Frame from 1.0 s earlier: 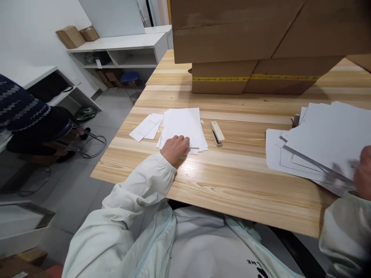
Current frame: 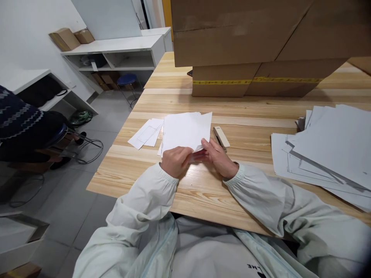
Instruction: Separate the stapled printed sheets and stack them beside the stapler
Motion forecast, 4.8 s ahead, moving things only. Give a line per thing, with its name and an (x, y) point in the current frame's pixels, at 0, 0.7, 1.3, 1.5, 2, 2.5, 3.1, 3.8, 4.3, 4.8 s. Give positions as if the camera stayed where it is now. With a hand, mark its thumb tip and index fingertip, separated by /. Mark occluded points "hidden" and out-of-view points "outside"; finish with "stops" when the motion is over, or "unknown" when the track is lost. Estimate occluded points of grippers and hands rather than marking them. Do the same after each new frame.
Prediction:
printed form with handwriting: (190, 133) (185, 140) (175, 142) (177, 138) (185, 139) (185, 137) (180, 139) (174, 131) (177, 132) (177, 136)
white sheet with two punched holes: (190, 135) (186, 142) (178, 143) (180, 139) (188, 138) (188, 136) (182, 139) (177, 136) (181, 138) (182, 156)
left hand: (191, 152)/(192, 155) (171, 136)/(180, 134) (167, 130)/(181, 131) (165, 130)/(182, 128) (183, 146)/(191, 134) (183, 152)/(188, 131) (181, 140)/(186, 130) (156, 127)/(178, 126) (159, 128)/(182, 128) (155, 128)/(178, 125)
right hand: (200, 141)/(196, 141) (199, 150)/(201, 133) (171, 165)/(179, 159) (167, 172)/(178, 163) (173, 158)/(181, 158) (174, 158)/(181, 157) (179, 154)/(186, 160) (183, 162)/(180, 155) (186, 159)/(183, 157) (188, 148)/(189, 150)

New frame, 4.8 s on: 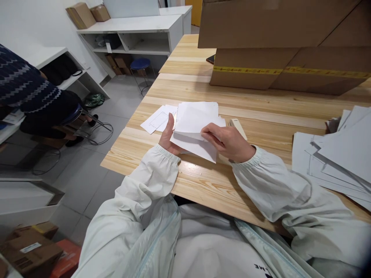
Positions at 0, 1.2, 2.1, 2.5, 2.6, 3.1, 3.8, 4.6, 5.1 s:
printed form with handwriting: (197, 120) (303, 51) (298, 63) (277, 55) (230, 85) (200, 126) (275, 133) (277, 149) (281, 149)
white sheet with two punched holes: (195, 144) (203, 135) (203, 138) (202, 132) (203, 135) (196, 135) (288, 141) (294, 159) (301, 159)
left hand: (172, 111)/(194, 111) (193, 128)/(195, 126) (193, 128)/(195, 129) (186, 124)/(192, 121) (185, 122)/(190, 117) (181, 115)/(192, 119) (250, 164)/(243, 157) (282, 160)/(260, 146) (296, 158)/(273, 133)
right hand: (203, 135)/(204, 138) outside outside/(355, 61) (263, 103)/(255, 96) (235, 120)/(227, 114) (208, 152)/(199, 151) (279, 159)/(280, 146) (281, 162)/(287, 154) (286, 160)/(292, 155)

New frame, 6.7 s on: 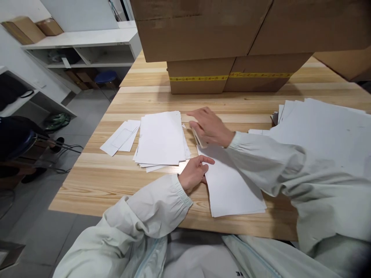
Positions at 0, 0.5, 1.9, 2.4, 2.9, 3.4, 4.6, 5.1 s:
printed form with handwriting: (232, 184) (228, 186) (307, 136) stops
large white sheet: (161, 137) (161, 137) (161, 137) (160, 133) (158, 140) (155, 139) (163, 137) (210, 130)
white hole-punched sheet: hidden hidden hidden hidden (169, 132) (170, 136) (173, 173) (166, 158)
cream stapler: (198, 137) (197, 136) (184, 142) stops
left hand: (208, 167)/(214, 163) (207, 172)/(211, 168) (172, 159)/(170, 155) (172, 157)/(170, 161) (169, 152)/(167, 158) (173, 156)/(168, 158) (126, 143)/(137, 145) (140, 144)/(148, 136)

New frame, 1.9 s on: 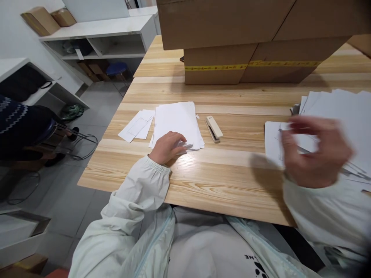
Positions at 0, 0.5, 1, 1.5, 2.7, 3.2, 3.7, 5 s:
large white sheet: (175, 122) (175, 121) (174, 128) (170, 127) (179, 125) (229, 118) (250, 62) hidden
white hole-punched sheet: hidden hidden (186, 119) (186, 124) (190, 158) (182, 145) (188, 154) (184, 145)
left hand: (185, 147)/(184, 143) (188, 144)/(185, 148) (187, 138)/(183, 145) (189, 142)/(183, 145) (150, 126)/(157, 130) (160, 129)/(166, 123) (176, 140)/(181, 136) (168, 129)/(174, 129)

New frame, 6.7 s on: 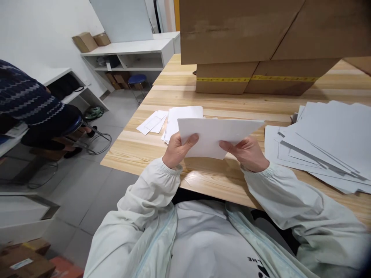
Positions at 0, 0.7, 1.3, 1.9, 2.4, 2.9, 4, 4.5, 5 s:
large white sheet: (213, 137) (216, 135) (249, 167) (253, 160) (249, 165) (244, 169) (302, 122) stops
white hole-punched sheet: (213, 138) (216, 136) (249, 168) (253, 162) (249, 166) (243, 171) hidden hidden hidden
cream stapler: (217, 123) (217, 123) (217, 123) (217, 123) (217, 125) (216, 126) (212, 117) stops
left hand: (200, 135)/(199, 137) (206, 131)/(201, 126) (239, 169)/(239, 165) (232, 160)/(239, 154) (231, 159)/(237, 154) (230, 164)/(235, 160) (195, 143)/(194, 132) (195, 143)/(194, 134) (190, 133)/(191, 136)
right hand: (220, 144)/(217, 138) (220, 141)/(218, 136) (255, 155)/(252, 146) (276, 128)/(275, 119) (202, 119)/(203, 125) (210, 112)/(208, 107) (293, 119)/(295, 107) (205, 132)/(202, 130) (204, 129)/(203, 126)

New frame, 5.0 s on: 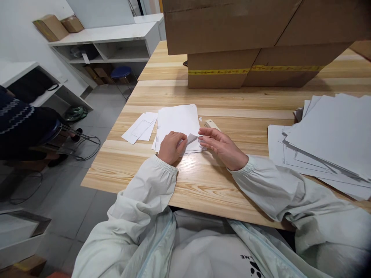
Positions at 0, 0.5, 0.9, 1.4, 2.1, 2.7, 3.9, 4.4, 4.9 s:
sheet with printed table: (178, 125) (178, 125) (178, 125) (178, 125) (180, 123) (174, 133) (244, 57) (254, 52) hidden
plain white sheet: hidden hidden hidden hidden (182, 140) hidden (195, 160) (200, 157) (191, 155)
left hand: (185, 140)/(187, 142) (191, 143)/(188, 143) (189, 140)/(188, 142) (188, 145)/(188, 144) (157, 121)/(158, 119) unknown
right hand: (201, 137)/(200, 132) (194, 131)/(194, 138) (194, 132)/(194, 138) (195, 132)/(196, 138) (196, 140)/(196, 132) (195, 138)/(199, 146) (286, 64)/(288, 76) (299, 63)/(308, 59) unknown

